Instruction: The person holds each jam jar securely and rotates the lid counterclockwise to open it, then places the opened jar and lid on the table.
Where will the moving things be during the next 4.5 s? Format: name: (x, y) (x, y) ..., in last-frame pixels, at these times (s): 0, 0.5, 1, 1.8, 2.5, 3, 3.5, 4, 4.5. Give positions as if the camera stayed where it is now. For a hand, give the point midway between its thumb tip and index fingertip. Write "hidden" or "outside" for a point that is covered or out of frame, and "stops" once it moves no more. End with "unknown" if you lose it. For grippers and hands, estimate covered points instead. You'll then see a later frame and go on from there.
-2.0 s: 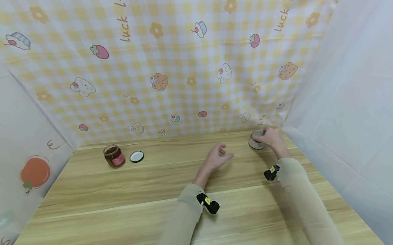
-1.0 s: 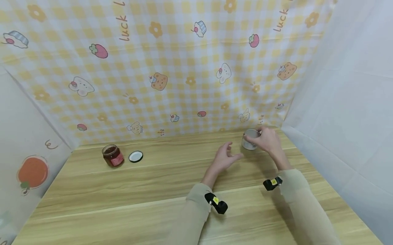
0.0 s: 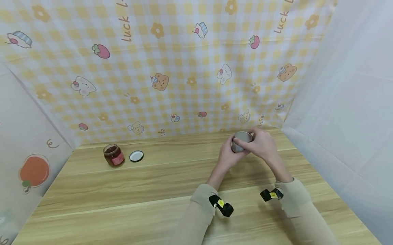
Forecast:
glass jar of dark jam with pale label: (240, 144) (235, 144) (229, 145) (216, 147) (201, 151) (190, 153) (187, 154) stops
silver metal jar lid: (243, 137) (238, 137) (232, 138) (219, 140) (202, 144) (192, 145) (189, 146) (188, 147) (187, 149)
left hand: (244, 142) (239, 143) (235, 144) (221, 146) (205, 150) (195, 152) (191, 153) stops
right hand: (240, 138) (235, 139) (228, 138) (214, 140) (197, 146) (188, 147) (184, 148) (184, 149) (182, 151)

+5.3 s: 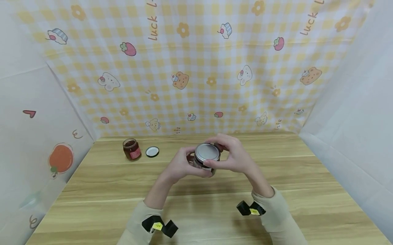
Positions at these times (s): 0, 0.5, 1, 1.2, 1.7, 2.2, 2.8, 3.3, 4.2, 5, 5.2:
glass jar of dark jam with pale label: (205, 162) (205, 168) (203, 176) (203, 175) (202, 168) (201, 152) (200, 153) (201, 154) (200, 156) (200, 155) (198, 153)
silver metal jar lid: (208, 152) (207, 158) (205, 165) (204, 164) (203, 157) (204, 145) (209, 147) (210, 150) (210, 151) (212, 149) (213, 147)
left hand: (209, 164) (207, 171) (203, 178) (203, 176) (204, 168) (205, 153) (206, 152) (206, 154) (207, 158) (206, 158) (203, 156)
right hand: (202, 154) (201, 160) (199, 166) (199, 165) (206, 153) (205, 146) (204, 148) (205, 152) (205, 153) (207, 150) (209, 147)

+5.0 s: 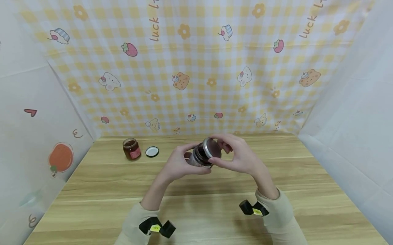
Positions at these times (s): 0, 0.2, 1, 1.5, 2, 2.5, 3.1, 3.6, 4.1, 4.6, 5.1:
glass jar of dark jam with pale label: (200, 155) (198, 153) (191, 145) (186, 142) (180, 139) (173, 138) (168, 141) (165, 144) (165, 147) (166, 150) (166, 154)
silver metal jar lid: (212, 149) (213, 148) (213, 141) (212, 136) (206, 134) (199, 135) (198, 136) (194, 142) (190, 149) (187, 154) (186, 158)
left hand: (206, 159) (203, 156) (194, 146) (189, 143) (181, 139) (175, 138) (170, 139) (167, 143) (165, 147) (166, 151) (166, 155)
right hand: (207, 150) (209, 147) (210, 142) (208, 138) (202, 136) (195, 137) (194, 138) (191, 144) (187, 150) (183, 156) (182, 159)

